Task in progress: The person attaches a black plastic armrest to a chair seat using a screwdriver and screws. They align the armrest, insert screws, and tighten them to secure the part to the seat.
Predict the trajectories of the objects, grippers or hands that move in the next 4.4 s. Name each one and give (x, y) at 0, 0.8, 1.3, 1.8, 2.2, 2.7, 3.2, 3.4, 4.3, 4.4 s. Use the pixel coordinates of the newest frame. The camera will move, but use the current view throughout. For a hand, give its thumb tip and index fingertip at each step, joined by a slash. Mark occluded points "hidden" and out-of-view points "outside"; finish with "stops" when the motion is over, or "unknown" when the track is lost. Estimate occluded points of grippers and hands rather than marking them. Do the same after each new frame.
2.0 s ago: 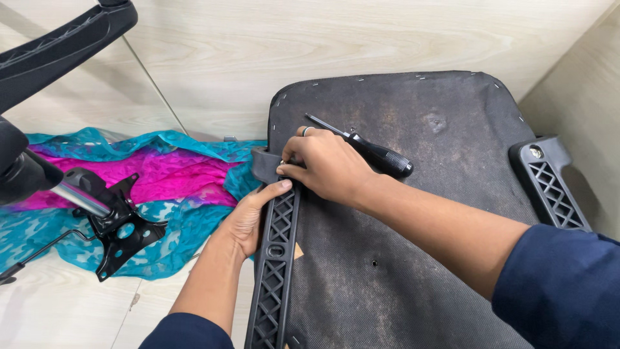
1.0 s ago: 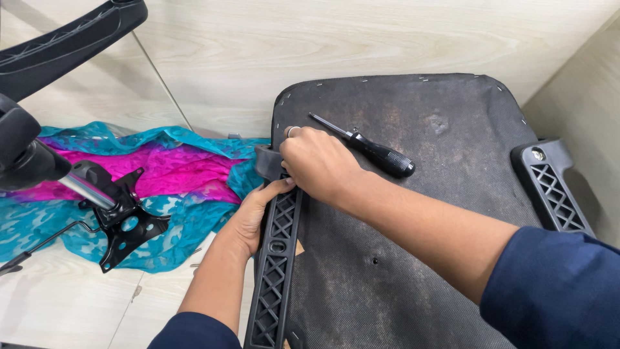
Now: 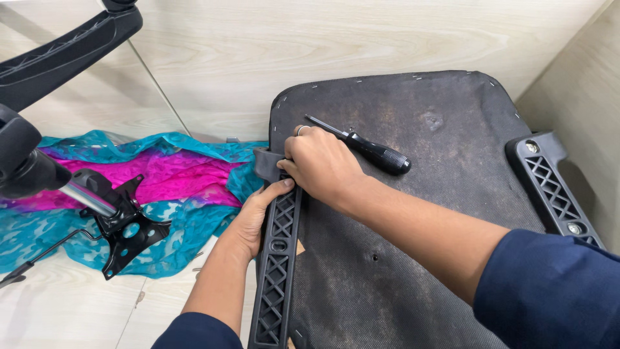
right hand: (283, 165)/(297, 161) (283, 168)/(296, 165) (281, 169)/(295, 162) (287, 178)/(289, 165) (284, 172)/(291, 163) (291, 181)/(297, 170) (282, 170)/(299, 161) (282, 171)/(290, 161) (275, 171)/(288, 167) (277, 170)/(294, 164)

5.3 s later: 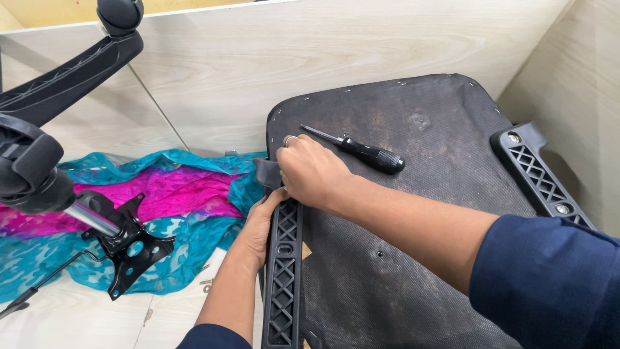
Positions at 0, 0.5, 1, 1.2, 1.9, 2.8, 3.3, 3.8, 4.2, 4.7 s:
right hand: (287, 174)/(292, 168) (291, 187)/(292, 172) (292, 187)/(294, 171) (284, 179)/(296, 170) (284, 175)/(296, 170) (285, 178)/(293, 172) (293, 188)/(293, 171) (290, 181)/(297, 175) (282, 175)/(299, 172) (283, 175)/(300, 173)

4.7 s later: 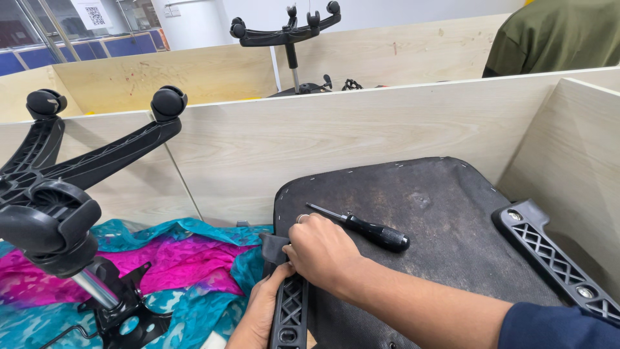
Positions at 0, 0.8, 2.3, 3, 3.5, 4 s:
black plastic lattice armrest: (289, 334) (287, 331) (287, 314) (289, 315) stops
right hand: (287, 251)/(304, 249) (285, 249)/(302, 247) (285, 240)/(297, 234) (288, 241)/(296, 240) (283, 243)/(297, 238) (287, 237)/(294, 237)

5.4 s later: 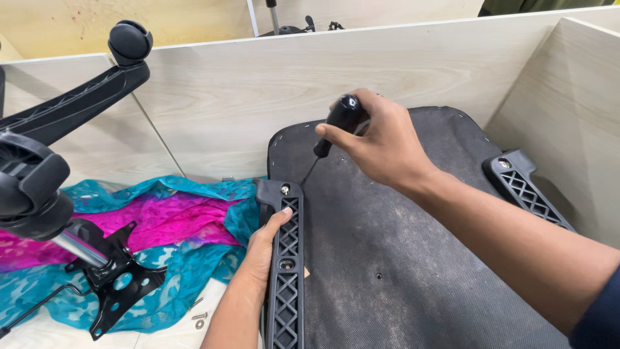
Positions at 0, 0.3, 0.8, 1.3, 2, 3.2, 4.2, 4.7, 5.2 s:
black-handled screwdriver: (328, 141) (313, 144) (309, 147) (299, 128) (282, 133) (270, 139) (270, 144) (278, 143) (271, 143)
right hand: (322, 134)/(341, 123) (289, 132)/(298, 79) (287, 137)/(285, 77) (279, 112)/(282, 58) (261, 117)/(268, 70) (244, 116)/(238, 79) (254, 118)/(230, 88) (256, 118)/(242, 85) (261, 124)/(238, 84)

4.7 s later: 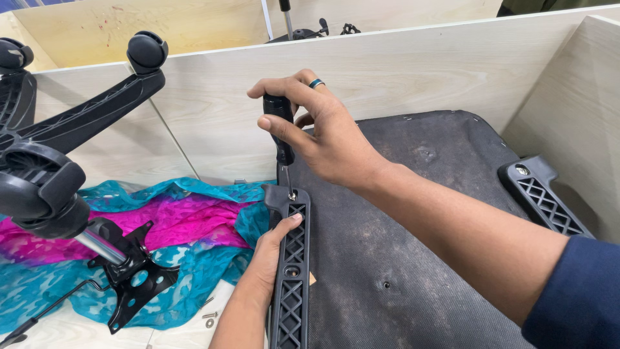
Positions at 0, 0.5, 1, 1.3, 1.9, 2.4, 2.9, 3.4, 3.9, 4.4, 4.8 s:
right hand: (262, 123)/(248, 91) (266, 129)/(244, 90) (262, 127)/(246, 95) (266, 115)/(241, 88) (267, 125)/(245, 79) (255, 124)/(244, 89) (256, 124)/(248, 91) (265, 116)/(253, 70) (261, 111)/(244, 69) (254, 127)/(251, 90) (259, 129)/(261, 88)

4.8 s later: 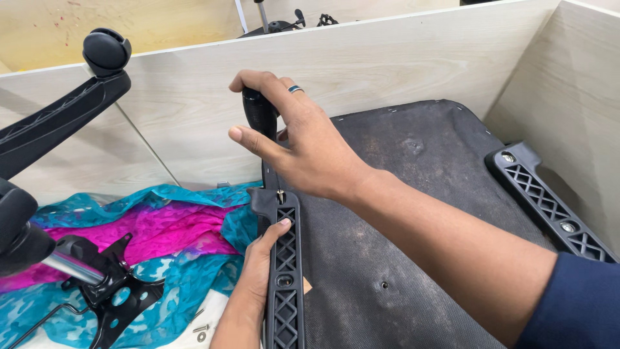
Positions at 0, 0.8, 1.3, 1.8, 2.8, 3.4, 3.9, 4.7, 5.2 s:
black-handled screwdriver: (266, 142) (340, 168) (314, 211) (318, 214) (342, 218) (356, 237) (363, 253) (365, 271) (372, 274)
black plastic lattice armrest: (285, 281) (283, 279) (286, 281) (287, 281) (292, 281) (307, 273) (306, 275) (312, 275) (321, 276)
left hand: (285, 223)/(295, 233) (281, 222)/(293, 229) (284, 220)/(295, 222) (286, 221)/(299, 225) (290, 222)/(304, 234) (306, 213)/(297, 231) (303, 213)/(295, 240) (310, 216)/(293, 249) (316, 219)/(305, 250)
right hand: (242, 134)/(241, 90) (323, 121)/(329, 101) (278, 204)/(280, 185) (282, 202)/(286, 194) (297, 190)/(312, 209) (311, 199)/(326, 226) (318, 209)/(325, 232) (332, 217)/(331, 237) (341, 225)/(338, 242)

